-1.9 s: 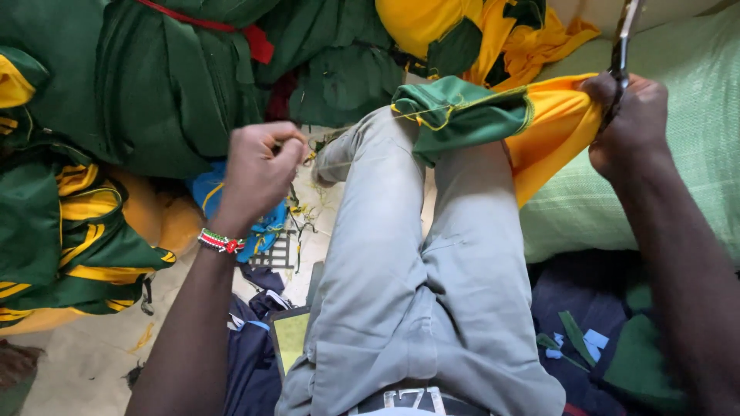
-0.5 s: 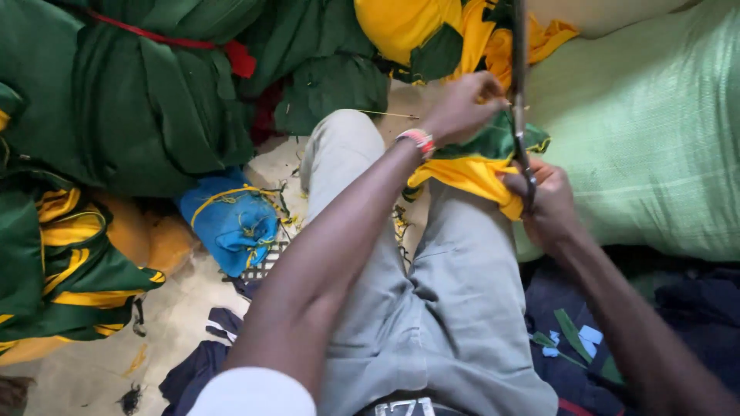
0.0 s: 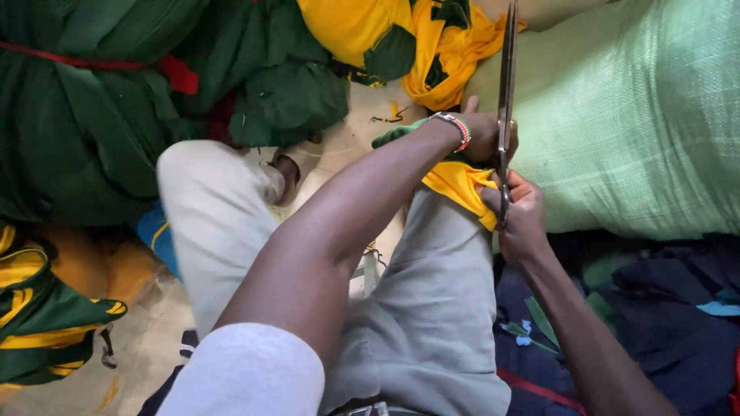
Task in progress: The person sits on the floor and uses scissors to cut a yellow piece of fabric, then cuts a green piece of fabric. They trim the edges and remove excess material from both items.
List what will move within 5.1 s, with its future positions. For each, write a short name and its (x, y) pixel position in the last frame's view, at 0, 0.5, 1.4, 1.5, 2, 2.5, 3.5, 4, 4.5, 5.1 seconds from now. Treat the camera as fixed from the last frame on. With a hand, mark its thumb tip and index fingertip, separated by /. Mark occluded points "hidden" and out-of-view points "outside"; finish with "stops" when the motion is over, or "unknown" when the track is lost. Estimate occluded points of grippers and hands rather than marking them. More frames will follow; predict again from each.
large black-handled scissors: (505, 121) (530, 136) (515, 139) (509, 137) (400, 127) (348, 135) (340, 134) (352, 146) (355, 154) (371, 165)
green and yellow garment piece: (453, 168) (465, 174) (444, 185) (438, 181) (352, 192) (326, 191) (326, 184) (305, 196) stops
left hand: (504, 155)/(517, 140) (406, 165)/(414, 164) (395, 147)/(391, 178) (383, 141)/(405, 154) (283, 203)/(281, 175) (292, 224)/(265, 199) (270, 207)/(271, 211) (242, 227)/(239, 232) (262, 210)/(256, 203) (242, 213)/(250, 216)
right hand: (477, 187)/(488, 186) (505, 193)/(516, 195) (490, 197)/(502, 196) (481, 195)/(494, 198) (399, 196)/(418, 189) (370, 194)/(387, 180) (378, 189)/(381, 172) (399, 190)/(394, 154) (413, 190)/(401, 158) (418, 207)/(439, 169)

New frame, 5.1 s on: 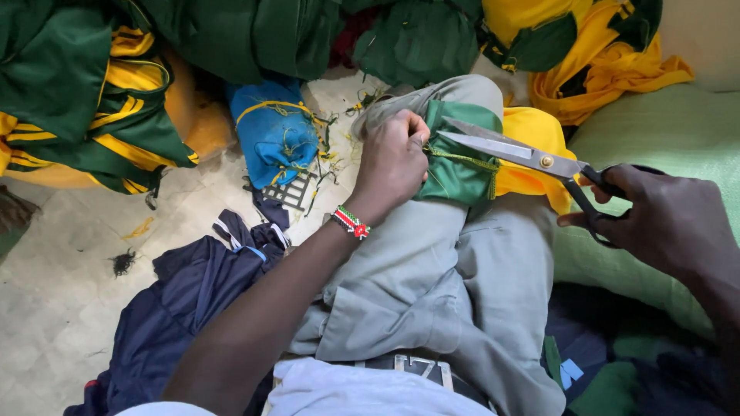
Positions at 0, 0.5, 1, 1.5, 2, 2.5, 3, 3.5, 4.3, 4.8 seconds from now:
large black-handled scissors: (545, 161) (531, 167) (539, 158) (536, 177) (501, 174) (481, 174) (509, 155) (517, 161) (506, 182) (525, 192)
left hand: (416, 137)/(423, 145) (422, 148)/(428, 148) (414, 158)/(430, 132) (409, 149)/(413, 155) (407, 153)/(413, 149) (401, 158)/(412, 155) (394, 150)/(402, 139) (429, 172)/(422, 153) (422, 165)/(431, 151) (402, 156)/(409, 159)
right hand: (569, 224)/(618, 202) (565, 223)/(614, 207) (576, 216)/(615, 210) (561, 236)/(618, 225) (525, 216)/(582, 208) (537, 210)/(553, 196) (539, 214)/(574, 198) (521, 237)/(546, 236) (511, 250)/(551, 251) (548, 261)/(592, 251)

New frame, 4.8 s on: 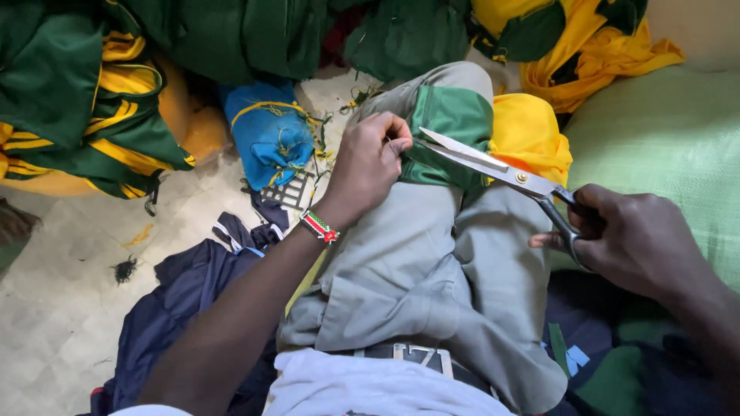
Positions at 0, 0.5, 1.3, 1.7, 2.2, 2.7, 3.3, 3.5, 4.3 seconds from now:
large black-handled scissors: (520, 178) (519, 177) (501, 174) (505, 132) (473, 117) (470, 116) (469, 113) (471, 114) (487, 113)
left hand: (397, 146)/(404, 148) (395, 144)/(401, 147) (396, 146)/(402, 147) (316, 134)/(318, 124) (394, 156)/(399, 155) (227, 188)/(228, 185) (280, 199)/(283, 176) (280, 189)/(281, 176) (419, 143)/(405, 152)
right hand: (545, 244)/(588, 233) (540, 237)/(603, 221) (534, 213)/(577, 207) (522, 193)/(549, 191) (476, 176)/(507, 172) (480, 174)/(503, 169) (477, 167)/(506, 170) (472, 168)/(510, 172) (476, 173)/(506, 170)

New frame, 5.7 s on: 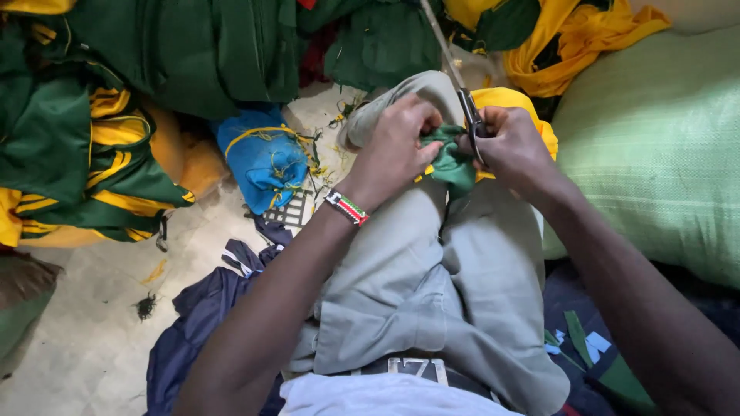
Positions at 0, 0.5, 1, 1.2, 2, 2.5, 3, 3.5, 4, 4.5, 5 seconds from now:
large black-handled scissors: (458, 81) (467, 76) (466, 73) (469, 71) (469, 72) (491, 110) (506, 162) (501, 103) (482, 75) (474, 75) (518, 104)
green and yellow garment piece: (476, 144) (474, 147) (470, 146) (468, 146) (470, 149) (465, 144) (466, 146) (468, 149) (466, 153) (474, 154) (471, 160)
left hand: (439, 148)/(436, 128) (454, 156)/(446, 130) (452, 131)/(453, 138) (413, 105)/(422, 113) (421, 129)/(427, 135) (393, 118)/(397, 114) (397, 120)/(400, 121) (387, 98)/(382, 63) (362, 118)/(365, 108) (445, 171)/(436, 123) (439, 126)/(440, 164)
right hand: (450, 141)/(467, 140) (461, 139)/(477, 136) (462, 138)/(478, 134) (465, 136)/(478, 131) (462, 137)/(476, 133) (513, 180)/(547, 171) (542, 215)/(589, 204) (499, 176)/(526, 174) (457, 133)/(486, 144) (458, 147)/(475, 142) (475, 195)/(507, 186)

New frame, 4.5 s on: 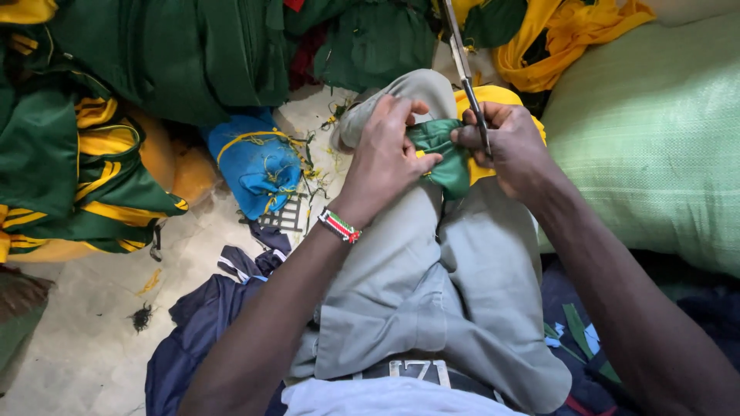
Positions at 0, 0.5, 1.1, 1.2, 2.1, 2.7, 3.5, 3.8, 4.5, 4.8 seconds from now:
large black-handled scissors: (461, 60) (506, 86) (488, 77) (496, 74) (524, 169) (525, 187) (504, 181) (497, 177) (518, 171) (512, 166)
green and yellow garment piece: (465, 141) (461, 146) (464, 160) (470, 144) (461, 107) (468, 108) (467, 107) (465, 105) (474, 102) (476, 104)
left hand: (436, 160)/(424, 111) (426, 112)/(429, 151) (427, 137)/(416, 163) (434, 97)/(435, 126) (444, 147)/(429, 92) (449, 162)/(434, 105) (448, 166)/(433, 103) (452, 165)/(433, 112) (458, 124)/(455, 85) (466, 154)/(451, 116)
right hand: (449, 135)/(465, 129) (466, 182)/(498, 171) (455, 175)/(475, 173) (460, 173)/(477, 166) (531, 246)/(575, 235) (534, 268)/(571, 251) (504, 268)/(545, 247) (495, 261)/(537, 243) (513, 253)/(552, 240) (502, 249)/(543, 229)

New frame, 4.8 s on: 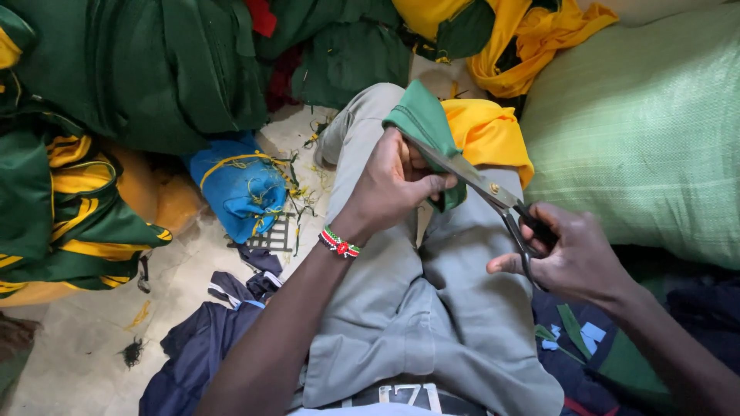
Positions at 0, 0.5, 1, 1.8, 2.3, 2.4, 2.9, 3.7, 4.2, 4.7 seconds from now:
left hand: (447, 184)/(430, 148) (449, 186)/(442, 150) (448, 174)/(437, 137) (435, 144)/(438, 135) (447, 172)/(433, 140) (446, 171)/(435, 135) (437, 156)/(437, 127) (445, 174)/(435, 136) (433, 166)/(432, 136) (449, 174)/(441, 142)
right hand: (491, 273)/(529, 251) (499, 268)/(528, 257) (486, 264)/(527, 245) (497, 266)/(538, 257) (493, 270)/(533, 248) (492, 267)/(534, 244) (500, 262)/(538, 250) (489, 260)/(530, 241) (486, 263)/(522, 244) (492, 258)/(533, 243)

